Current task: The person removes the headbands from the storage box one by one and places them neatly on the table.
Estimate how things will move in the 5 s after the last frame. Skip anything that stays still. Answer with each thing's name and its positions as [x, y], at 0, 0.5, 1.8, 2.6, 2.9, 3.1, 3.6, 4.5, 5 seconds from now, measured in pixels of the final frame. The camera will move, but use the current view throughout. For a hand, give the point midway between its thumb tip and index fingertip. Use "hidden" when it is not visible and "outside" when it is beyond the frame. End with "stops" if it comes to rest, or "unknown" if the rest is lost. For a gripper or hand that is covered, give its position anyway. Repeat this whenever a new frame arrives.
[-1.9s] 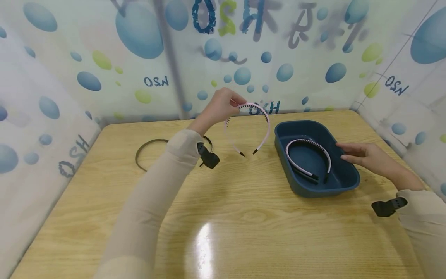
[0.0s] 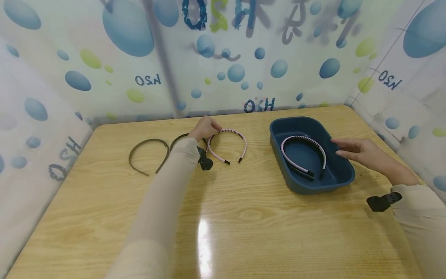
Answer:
left hand: [215, 131] [216, 131] [264, 116] [292, 129] [294, 135] [295, 135] [293, 139] [290, 132] [290, 135]

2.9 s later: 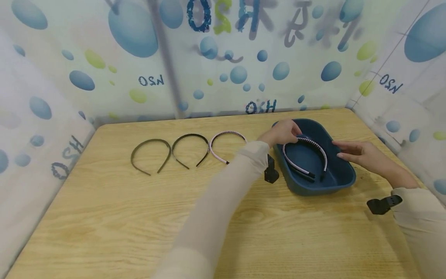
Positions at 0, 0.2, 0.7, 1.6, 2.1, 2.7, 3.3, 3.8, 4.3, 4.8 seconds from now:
pink toothed headband: [305, 157] [305, 157] [305, 157] [305, 157] [305, 156] [308, 155] [312, 153] [313, 151] [318, 151] [321, 148]
left hand: [296, 136] [296, 137] [294, 141] [291, 134] [292, 136] [298, 136] [305, 132] [308, 130] [313, 129] [314, 125]

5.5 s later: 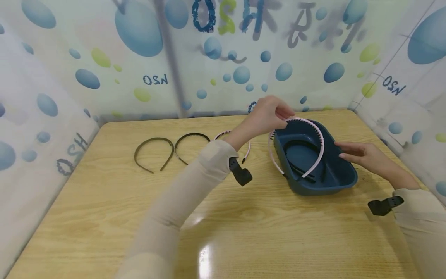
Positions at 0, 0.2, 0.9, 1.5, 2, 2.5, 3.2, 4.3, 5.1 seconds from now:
pink toothed headband: [296, 148] [287, 150] [239, 151] [206, 156] [181, 160] [167, 168] [149, 186] [149, 197] [150, 197]
left hand: [287, 118] [278, 120] [233, 124] [194, 132] [168, 137] [154, 145] [135, 164] [139, 177] [138, 176]

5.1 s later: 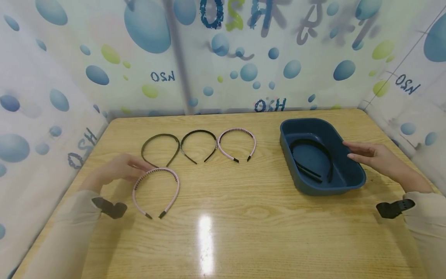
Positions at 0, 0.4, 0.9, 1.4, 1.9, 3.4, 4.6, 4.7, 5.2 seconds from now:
left hand: [145, 172] [144, 158] [180, 143] [217, 137] [239, 134] [288, 136] [311, 136] stops

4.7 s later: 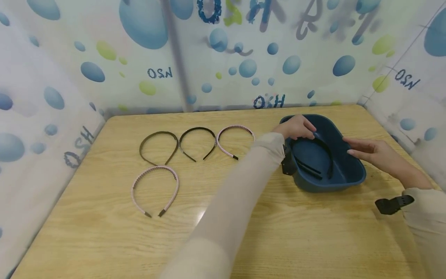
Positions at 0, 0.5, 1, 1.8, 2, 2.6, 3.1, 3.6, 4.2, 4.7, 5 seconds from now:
black toothed headband: [311, 157] [311, 157] [311, 157] [311, 155] [312, 155] [312, 153] [311, 151] [312, 149] [315, 143] [316, 133] [305, 129]
left hand: [312, 134] [312, 135] [307, 136] [302, 132] [302, 131] [305, 126] [300, 130] [307, 127] [310, 122] [308, 110] [297, 106]

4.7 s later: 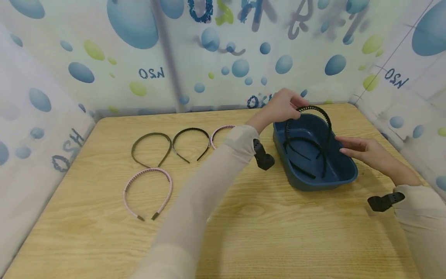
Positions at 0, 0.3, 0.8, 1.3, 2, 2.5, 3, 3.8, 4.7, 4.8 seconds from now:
black toothed headband: [308, 133] [297, 129] [283, 130] [267, 133] [247, 144] [230, 157] [219, 166] [204, 176] [197, 181] [197, 181]
left hand: [301, 110] [289, 106] [272, 107] [256, 110] [236, 123] [220, 135] [209, 142] [195, 151] [188, 158] [188, 158]

